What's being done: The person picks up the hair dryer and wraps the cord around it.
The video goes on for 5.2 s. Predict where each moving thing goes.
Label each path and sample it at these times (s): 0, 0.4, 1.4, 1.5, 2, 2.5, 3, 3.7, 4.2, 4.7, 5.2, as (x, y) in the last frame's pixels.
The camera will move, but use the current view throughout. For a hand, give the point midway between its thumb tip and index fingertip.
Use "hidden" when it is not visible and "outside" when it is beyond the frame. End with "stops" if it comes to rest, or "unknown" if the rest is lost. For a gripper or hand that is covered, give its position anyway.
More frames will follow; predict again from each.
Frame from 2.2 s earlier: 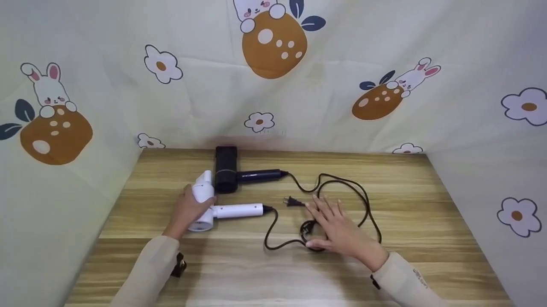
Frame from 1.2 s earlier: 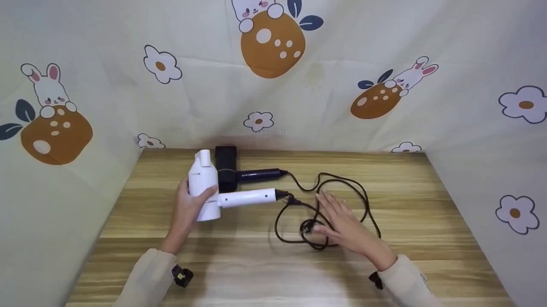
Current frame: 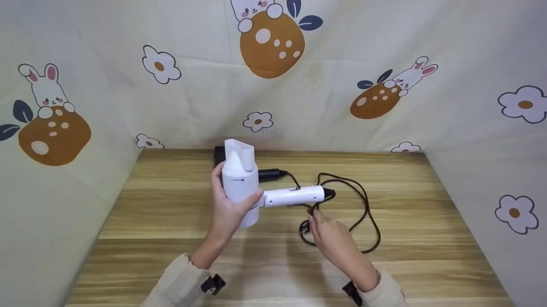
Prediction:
white hair dryer with black cord: (246, 189) (247, 192) (251, 203) (249, 202) (241, 194) (242, 199) (251, 202) (254, 207) (248, 202) (238, 190) (229, 187)
left hand: (241, 179) (243, 182) (246, 190) (244, 190) (234, 183) (237, 189) (247, 191) (249, 195) (242, 191) (231, 181) (224, 177)
right hand: (309, 223) (311, 226) (329, 209) (329, 209) (306, 230) (317, 235) (323, 223) (325, 210) (319, 213) (309, 224) (309, 229)

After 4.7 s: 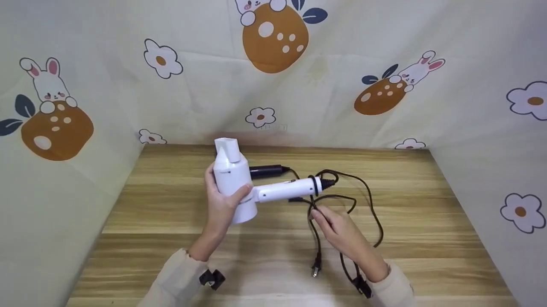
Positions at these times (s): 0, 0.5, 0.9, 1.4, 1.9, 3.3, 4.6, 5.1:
white hair dryer with black cord: (240, 186) (231, 183) (239, 189) (249, 198) (257, 206) (245, 192) (256, 206) (256, 208)
left hand: (233, 177) (226, 173) (233, 179) (246, 188) (255, 195) (237, 182) (253, 195) (253, 196)
right hand: (311, 220) (311, 226) (310, 225) (321, 211) (324, 209) (314, 233) (324, 213) (323, 210)

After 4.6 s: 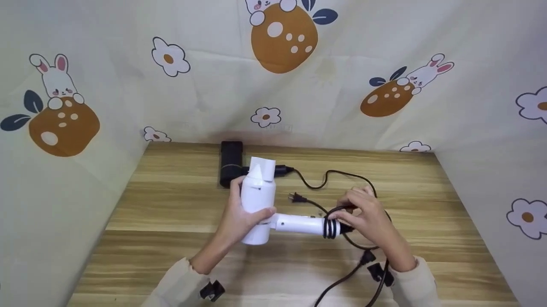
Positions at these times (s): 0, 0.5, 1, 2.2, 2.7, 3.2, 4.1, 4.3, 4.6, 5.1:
white hair dryer with black cord: (262, 206) (261, 208) (259, 199) (255, 190) (265, 200) (263, 205) (262, 203) (259, 198) (257, 195) (252, 191)
left hand: (259, 195) (258, 197) (254, 188) (251, 180) (262, 189) (263, 196) (257, 190) (253, 186) (250, 184) (244, 180)
right hand: (330, 215) (328, 212) (320, 212) (304, 229) (317, 223) (325, 218) (329, 209) (328, 216) (315, 221) (312, 232)

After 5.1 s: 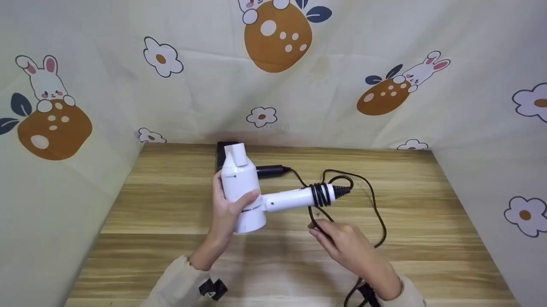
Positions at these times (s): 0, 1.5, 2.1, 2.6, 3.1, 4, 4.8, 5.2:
white hair dryer with black cord: (247, 193) (259, 211) (261, 212) (257, 203) (249, 194) (257, 195) (249, 191) (249, 190)
left hand: (239, 182) (258, 200) (258, 200) (250, 191) (243, 183) (253, 187) (245, 181) (245, 181)
right hand: (309, 234) (321, 220) (321, 221) (316, 219) (300, 225) (313, 219) (312, 218) (307, 216)

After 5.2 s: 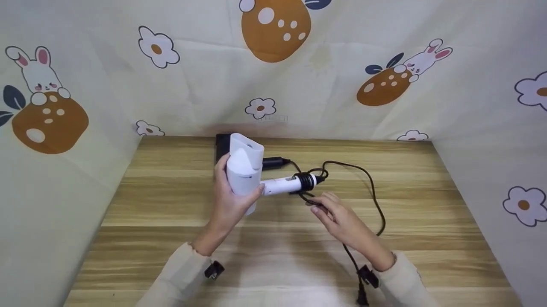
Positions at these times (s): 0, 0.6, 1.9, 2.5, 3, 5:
white hair dryer with black cord: (248, 182) (259, 195) (257, 190) (251, 185) (252, 186) (260, 196)
left hand: (244, 173) (257, 184) (250, 179) (244, 174) (246, 175) (255, 184)
right hand: (306, 207) (318, 204) (315, 215) (304, 222) (309, 226) (318, 220)

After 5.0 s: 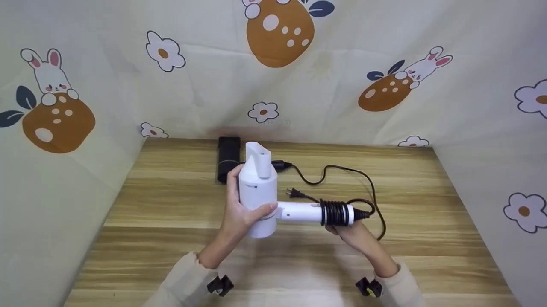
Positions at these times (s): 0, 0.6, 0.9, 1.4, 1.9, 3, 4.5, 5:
white hair dryer with black cord: (262, 199) (258, 191) (262, 195) (271, 205) (277, 212) (295, 214) (399, 164) (404, 172)
left hand: (257, 187) (255, 181) (260, 184) (271, 195) (279, 202) (299, 210) (264, 202) (259, 206)
right hand: (319, 223) (307, 236) (312, 232) (324, 223) (320, 227) (297, 253) (387, 187) (394, 188)

